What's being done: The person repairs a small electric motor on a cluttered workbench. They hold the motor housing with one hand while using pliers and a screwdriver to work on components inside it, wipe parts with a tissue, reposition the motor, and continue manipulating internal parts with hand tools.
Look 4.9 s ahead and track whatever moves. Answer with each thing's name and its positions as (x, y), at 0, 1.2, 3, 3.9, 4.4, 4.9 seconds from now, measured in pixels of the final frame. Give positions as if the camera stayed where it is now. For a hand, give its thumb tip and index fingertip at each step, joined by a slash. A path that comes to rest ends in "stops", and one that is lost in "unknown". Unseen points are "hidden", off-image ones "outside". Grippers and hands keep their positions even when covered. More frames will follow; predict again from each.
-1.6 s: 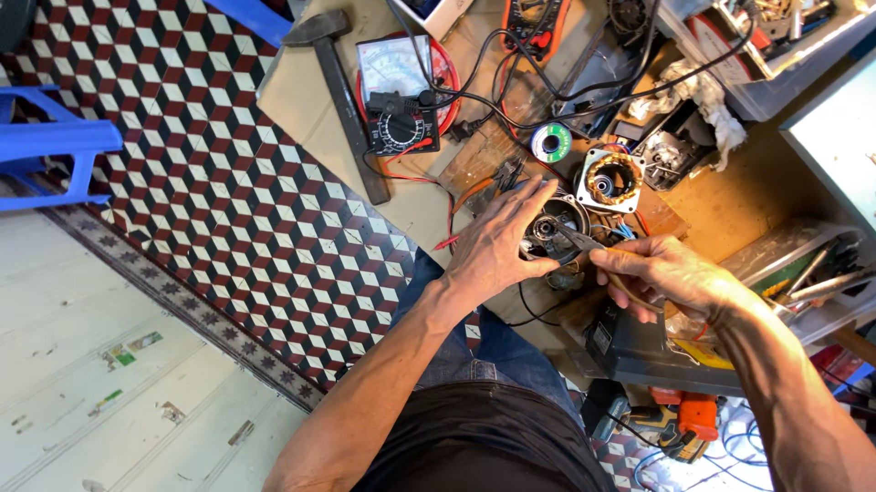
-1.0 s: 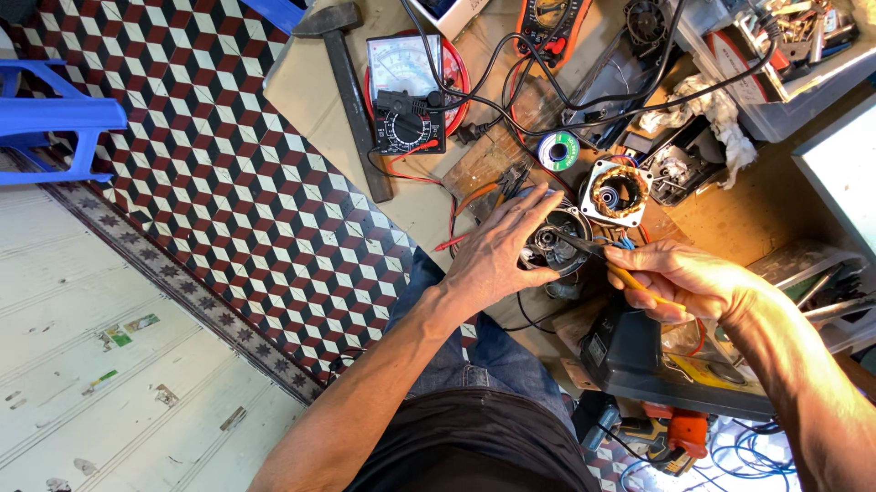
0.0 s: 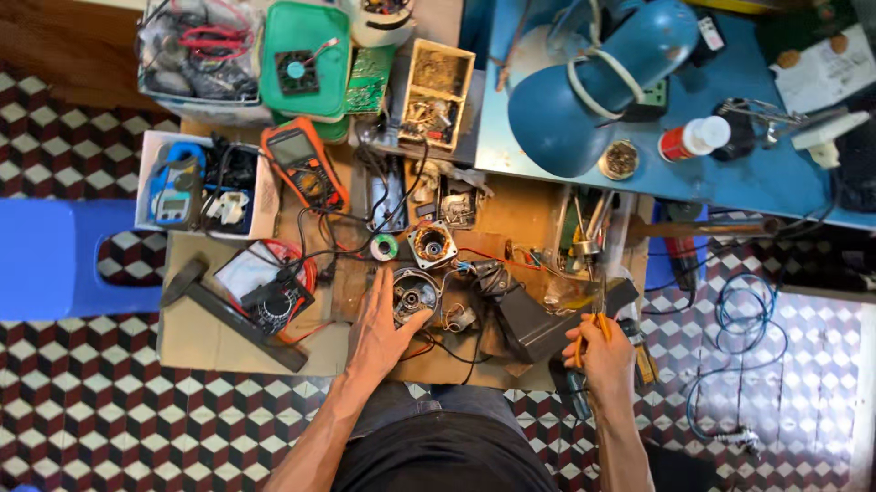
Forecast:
yellow-orange handled pliers: (594, 332) (571, 242) stops
red and black handled pliers: hidden hidden hidden (541, 429) (508, 348) (475, 380)
crumpled white tissue: (454, 176) (454, 176) (454, 176) (468, 182) (404, 280) (457, 371)
left hand: (425, 316)/(384, 268) (360, 144)/(369, 137) unknown
right hand: (589, 317)/(577, 323) (501, 287)/(530, 258) (450, 216)/(466, 196) (524, 420)/(516, 405) (488, 354)/(473, 337) (473, 370)/(458, 363)

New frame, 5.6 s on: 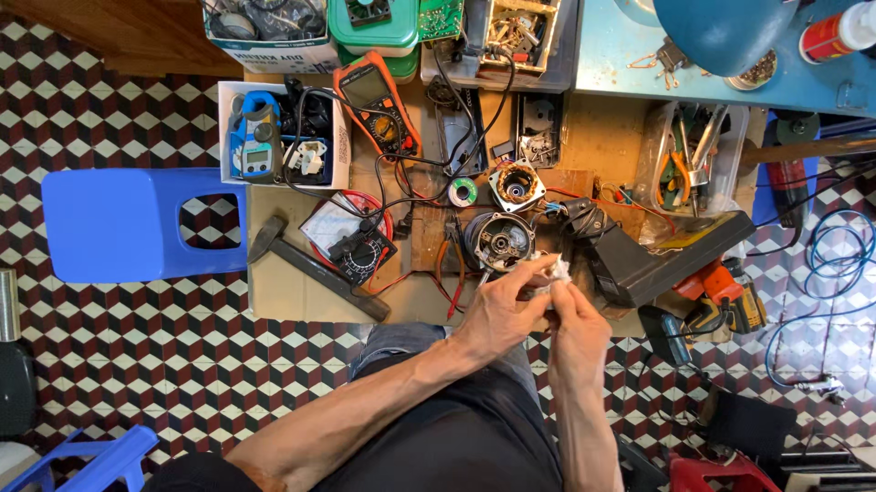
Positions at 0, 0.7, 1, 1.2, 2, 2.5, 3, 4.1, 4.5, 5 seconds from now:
crumpled white tissue: (556, 272) (517, 203) (539, 218) (529, 224) (499, 244) (513, 224) (489, 248) (523, 240) (506, 241) (548, 212)
left hand: (539, 299)/(535, 260) (510, 279)/(487, 215) (508, 280)/(489, 215) (508, 281)/(489, 214) (502, 276)/(489, 220) (512, 278)/(488, 222) (505, 275)/(487, 222) (515, 278)/(489, 221) (510, 275)/(489, 222) (503, 235)/(495, 198)
right hand: (558, 284)/(548, 272) (515, 225)/(517, 217) (542, 229)/(548, 224) (525, 252)/(528, 241) (497, 257)/(499, 253) (529, 224)/(534, 217) (494, 243)/(491, 230) (524, 249)/(528, 250) (504, 257)/(508, 256) (560, 220)/(559, 208)

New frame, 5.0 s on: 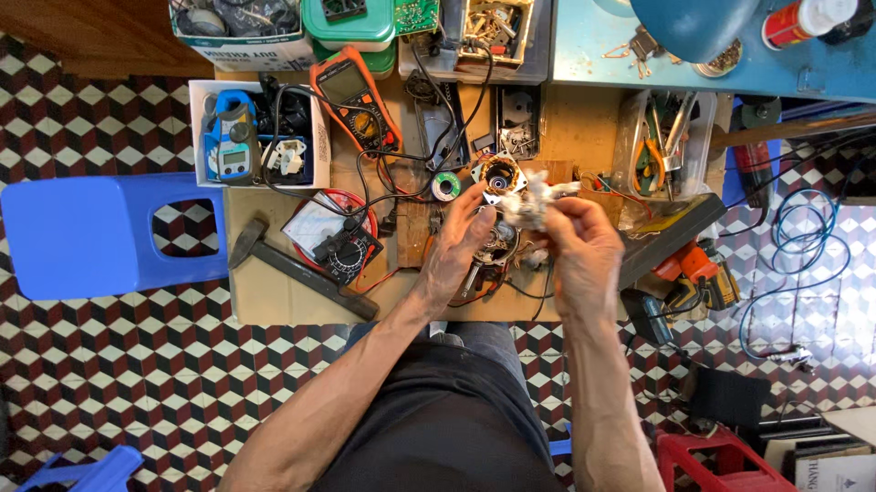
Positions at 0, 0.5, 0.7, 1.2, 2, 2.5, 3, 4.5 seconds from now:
red and black handled pliers: (485, 280) (498, 272) (503, 264) (586, 326) (525, 269) (529, 258) (528, 257) (548, 217)
crumpled white tissue: (531, 202) (395, 253) (399, 268) hidden hidden hidden hidden hidden
left hand: (489, 226)/(480, 191) (388, 246)/(401, 238) (417, 256)/(416, 252) (496, 270)/(463, 222) (504, 267)/(466, 221) (505, 267)/(465, 223) (506, 268)/(466, 223) (510, 268)/(472, 221)
right hand: (544, 209)/(543, 198) (479, 274)/(514, 263) (479, 272)/(509, 267) (564, 315)/(555, 323) (527, 272)/(521, 290) (532, 260)/(531, 284) (537, 257)/(542, 279) (537, 223)/(568, 232)

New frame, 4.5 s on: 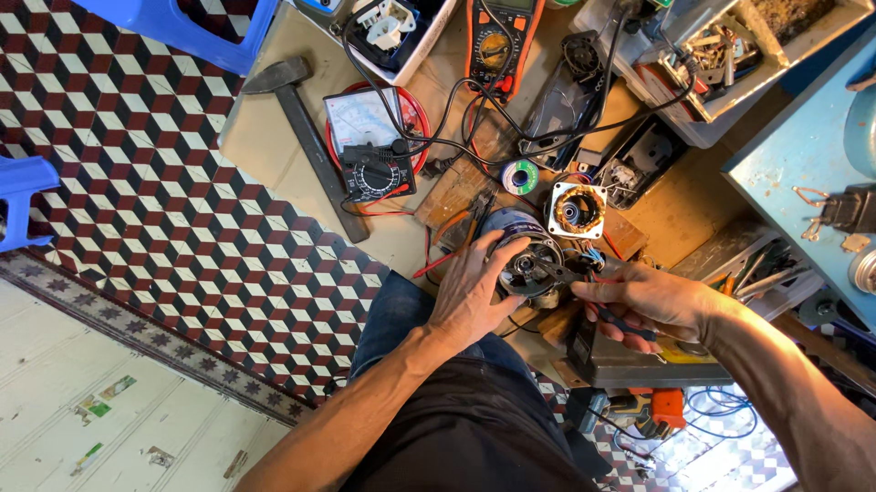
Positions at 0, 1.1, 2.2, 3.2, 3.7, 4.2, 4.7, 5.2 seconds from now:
round metal motor housing: (530, 267) (512, 253) (519, 259) (519, 263) (517, 263) (515, 261) (511, 258) (507, 259)
red and black handled pliers: (595, 294) (519, 311) (483, 295) (485, 295) (487, 293) (494, 315) (511, 315) (509, 307)
left hand: (519, 301)/(522, 239) (500, 304)/(522, 224) (496, 285)/(538, 228) (500, 294)/(536, 228) stops
right hand: (579, 286)/(598, 315) (514, 321)/(491, 326) (488, 297)/(462, 291) (478, 292)/(458, 293) (476, 289)/(454, 305) (479, 324)/(461, 325) (500, 328)/(485, 346) (495, 317)/(488, 349)

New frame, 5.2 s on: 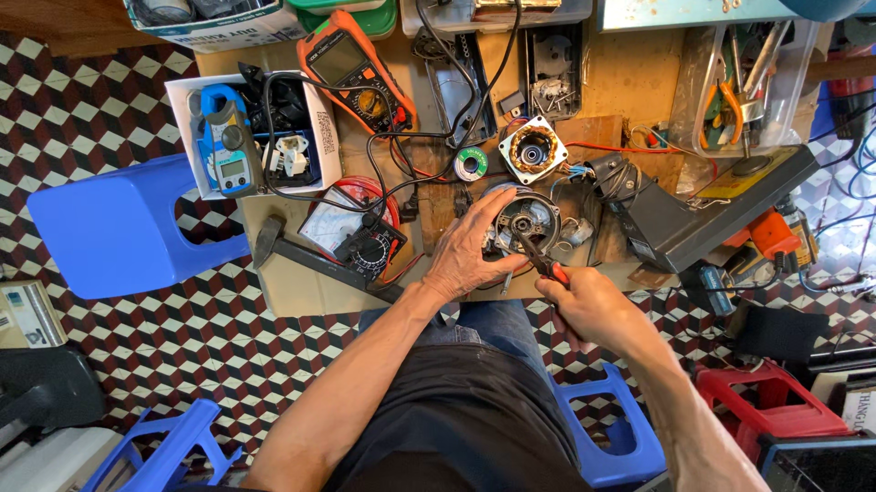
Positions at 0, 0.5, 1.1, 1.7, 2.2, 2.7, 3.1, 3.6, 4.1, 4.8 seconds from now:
red and black handled pliers: (545, 265) (546, 268) (546, 261) (563, 268) (563, 260) (555, 274) (530, 278) (520, 277) (510, 272) (517, 269)
right hand: (539, 282)/(556, 310) (541, 283)/(545, 304) (547, 281)/(566, 291) (562, 283)/(578, 300) (554, 274)/(575, 296) (542, 287)/(541, 307) (529, 283)/(505, 289) (521, 279)/(493, 277) (514, 270)/(493, 269) (521, 270)/(503, 279)

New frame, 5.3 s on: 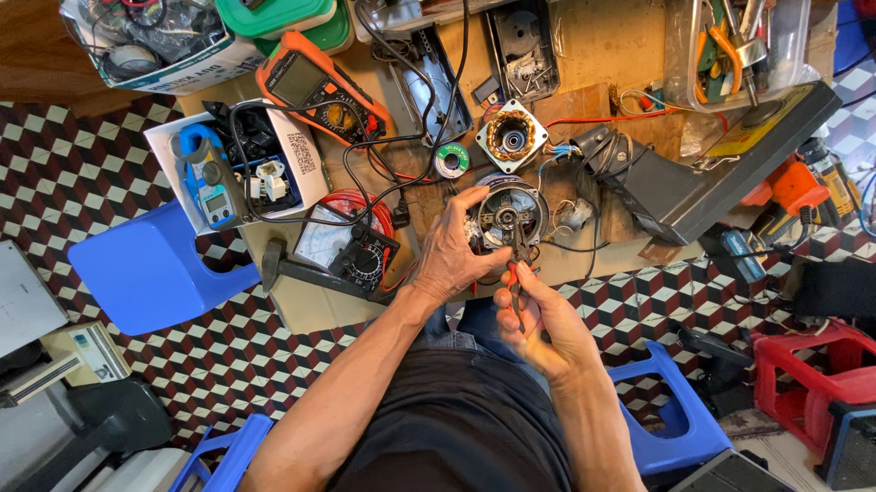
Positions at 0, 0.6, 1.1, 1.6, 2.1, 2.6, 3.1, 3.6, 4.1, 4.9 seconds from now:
red and black handled pliers: (517, 268) (532, 267) (530, 270) (531, 268) (541, 265) (557, 259) (559, 227) (558, 226) (565, 218) (579, 199)
left hand: (509, 254)/(482, 190) (514, 256)/(480, 191) (514, 255)/(480, 191) (514, 254)/(479, 191) (516, 254)/(480, 191) (521, 254)/(482, 189) (525, 252)/(488, 186) stops
right hand: (526, 268)/(508, 281) (538, 268)/(521, 283) (534, 270)/(511, 282) (543, 265)/(525, 282) (552, 260)/(535, 281) (557, 278)/(565, 281) (593, 244)/(596, 210) (590, 239)/(591, 210) (604, 238)/(602, 221) (621, 213)/(612, 180)

